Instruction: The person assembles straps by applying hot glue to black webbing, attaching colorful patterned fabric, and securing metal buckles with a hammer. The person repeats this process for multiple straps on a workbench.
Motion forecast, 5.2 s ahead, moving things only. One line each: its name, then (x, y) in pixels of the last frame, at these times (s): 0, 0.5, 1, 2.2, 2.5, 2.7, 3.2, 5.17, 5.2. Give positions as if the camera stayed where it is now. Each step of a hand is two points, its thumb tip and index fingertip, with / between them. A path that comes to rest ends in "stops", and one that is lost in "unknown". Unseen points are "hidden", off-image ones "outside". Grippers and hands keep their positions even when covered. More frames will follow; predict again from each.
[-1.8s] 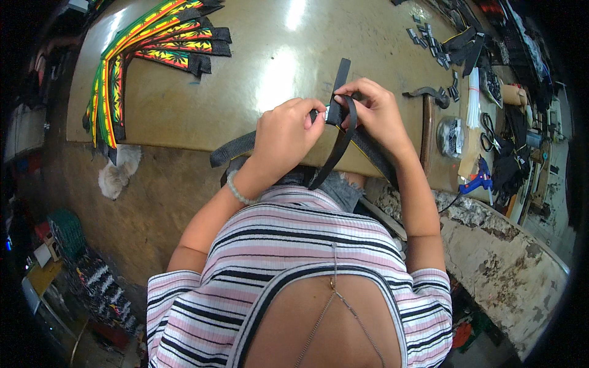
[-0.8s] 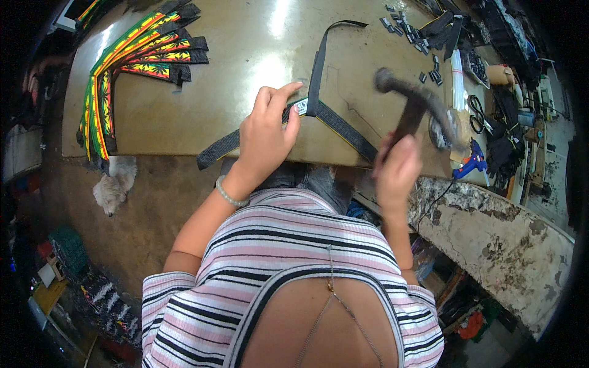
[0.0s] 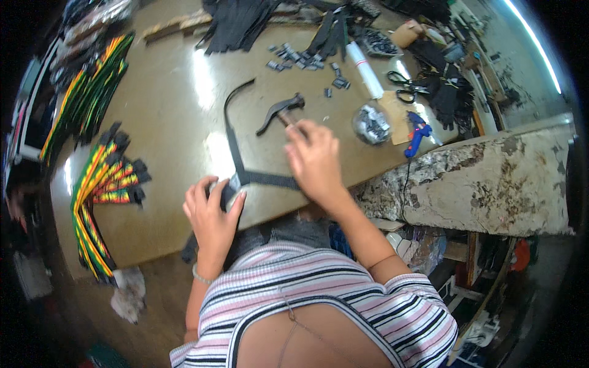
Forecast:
black Y-shaped strap assembly with white label: (241, 177) (266, 31) (342, 13) hidden hidden hidden hidden hidden hidden
wooden-handled hammer: (289, 121) (299, 133) stops
long black webbing strip: hidden hidden hidden (239, 130) (242, 122) (236, 132) (209, 158) (202, 171) (202, 171)
blue hot glue gun: (418, 132) (418, 132) (418, 132) (418, 132) (418, 132) (418, 132) (418, 132) (252, 129) (252, 130)
left hand: (238, 196)/(225, 184) (250, 212)/(237, 189) (244, 207)/(240, 193) (243, 208)/(239, 211) (242, 202)/(238, 208) (249, 211)/(240, 215) (251, 221)/(246, 205) (255, 228)/(248, 211) (255, 228)/(248, 212)
right hand: (288, 150)/(292, 133) (281, 37)/(279, 27) (289, 3)/(299, 11) (244, 87)/(248, 94) (248, 36)/(245, 41) (235, 37)/(234, 41) (231, 56)/(228, 53) (262, 136)/(266, 110) (262, 136)/(265, 110)

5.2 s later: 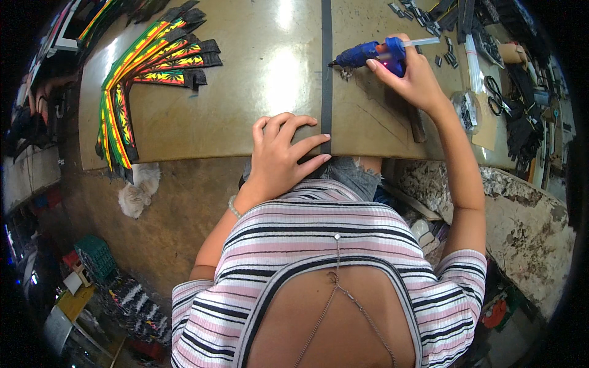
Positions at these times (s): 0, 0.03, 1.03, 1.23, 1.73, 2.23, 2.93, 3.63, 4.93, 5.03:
blue hot glue gun: (375, 55) (375, 56) (504, 156) (504, 156) (504, 156) (504, 156) (504, 156) (505, 153) (385, 68) (384, 74)
green, yellow and red V-shaped strap: (105, 86) (105, 86) (110, 87) (104, 87) (372, 66) (329, 69) (326, 72) (325, 70) (329, 73) (330, 73)
left hand: (323, 158)/(324, 138) (323, 158)/(324, 138) (114, 91)/(104, 95) (103, 94)/(96, 98) (340, 64)/(337, 45) (316, 70)/(309, 63) (318, 76)/(319, 68) (302, 86)/(321, 70) (318, 83)/(319, 70) (319, 83)/(319, 70)
right hand: (371, 68)/(382, 45) (371, 68)/(381, 44) (488, 128)/(476, 137) (485, 121)/(477, 122) (380, 80)/(385, 44) (342, 75)/(341, 66) (337, 86)/(332, 65) (497, 147)/(505, 169) (366, 77)/(385, 60) (367, 83)/(386, 67)

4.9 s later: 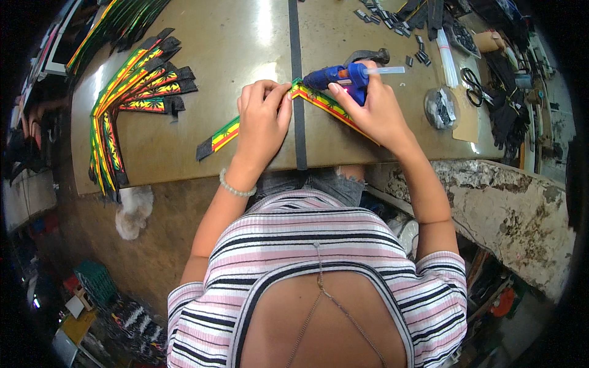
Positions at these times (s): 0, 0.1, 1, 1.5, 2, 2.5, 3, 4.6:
blue hot glue gun: (341, 78) (341, 84) (488, 137) (482, 142) stops
green, yellow and red V-shaped strap: (297, 88) (298, 88) (293, 88) (300, 91) (299, 91) (299, 92) (299, 92) (301, 106)
small black and white folded label: hidden hidden hidden hidden (415, 63) (316, 112) (311, 119) (287, 106)
left hand: (289, 99)/(288, 86) (289, 99)/(289, 86) (284, 99)/(283, 87) (289, 102)/(289, 88) (288, 101)/(289, 87) (312, 125)/(312, 111) (304, 124)/(306, 117) (283, 107)/(275, 106)
right hand: (332, 88)/(351, 68) (334, 94)/(353, 75) (486, 129)/(484, 137) (406, 57)/(413, 66) (402, 55)/(407, 60) (316, 117)/(323, 114) (317, 130)/(316, 118) (317, 117)/(321, 111)

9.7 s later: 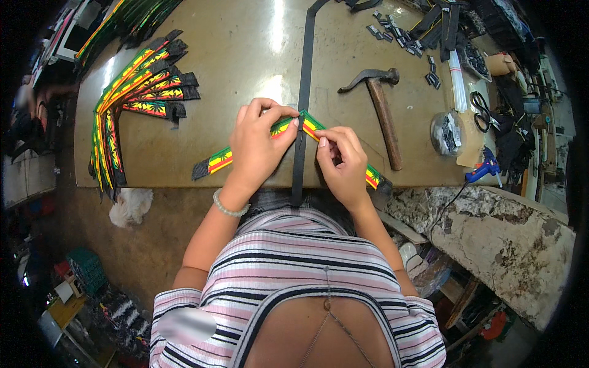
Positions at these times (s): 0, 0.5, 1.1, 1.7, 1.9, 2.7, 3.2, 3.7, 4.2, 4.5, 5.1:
wooden-handled hammer: (382, 110) (382, 110) (382, 110) (382, 110) (382, 110) (382, 110) (382, 110) (384, 104) (342, 121) (341, 137) (403, 105)
long black webbing strip: (303, 103) (303, 100) (304, 92) (305, 80) (304, 81) (305, 81) (306, 74) (303, 77) (303, 66) (303, 69) (306, 76)
left hand: (293, 123)/(291, 115) (293, 126)/(293, 112) (295, 127)/(295, 114) (304, 128)/(299, 109) (303, 130)/(303, 109) (291, 128)/(297, 113) (302, 130)/(302, 113) (302, 129)/(299, 114) (295, 129)/(293, 118) (291, 128)/(288, 117) (296, 133)/(290, 125)
right hand: (320, 141)/(318, 135) (300, 195)/(291, 174) (311, 109)/(313, 107) (307, 104)/(315, 104) (314, 103)/(325, 103) (321, 152)/(306, 126) (323, 150)/(312, 124) (379, 105)/(392, 87) (337, 126)/(343, 117) (335, 148)/(344, 142) (399, 111)/(408, 95)

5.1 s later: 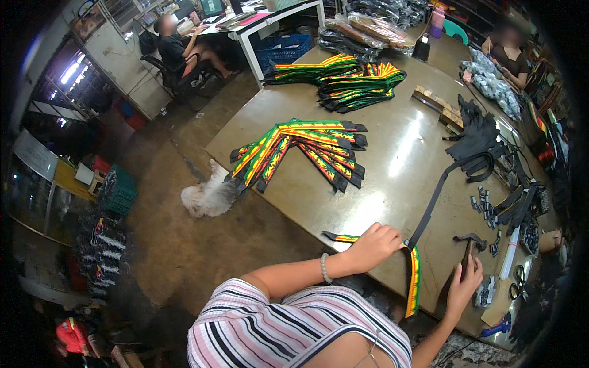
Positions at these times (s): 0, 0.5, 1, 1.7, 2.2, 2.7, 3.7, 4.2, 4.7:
long black webbing strip: (426, 216) (441, 224) (431, 224) (410, 232) (409, 241) (410, 240) (411, 241) (413, 239) (408, 236)
green, yellow and red V-shaped strap: (410, 246) (426, 235) (416, 252) (403, 246) (405, 248) (407, 247) (413, 244) (415, 243) (408, 239)
left hand: (398, 248)/(397, 242) (420, 246)/(419, 238) (412, 251)/(409, 247) (400, 240)/(405, 227) (400, 241)/(406, 228) (399, 242)/(410, 224) (416, 221)/(422, 218) (423, 211)/(429, 205) (402, 226)/(416, 213)
right hand: (462, 264)/(472, 255) (430, 230)/(428, 235) (416, 252)/(415, 244) (418, 225)/(428, 206) (418, 238)/(421, 219) (420, 237)/(424, 224) (421, 241)/(422, 232) (422, 239)/(424, 228) (421, 228)/(423, 212)

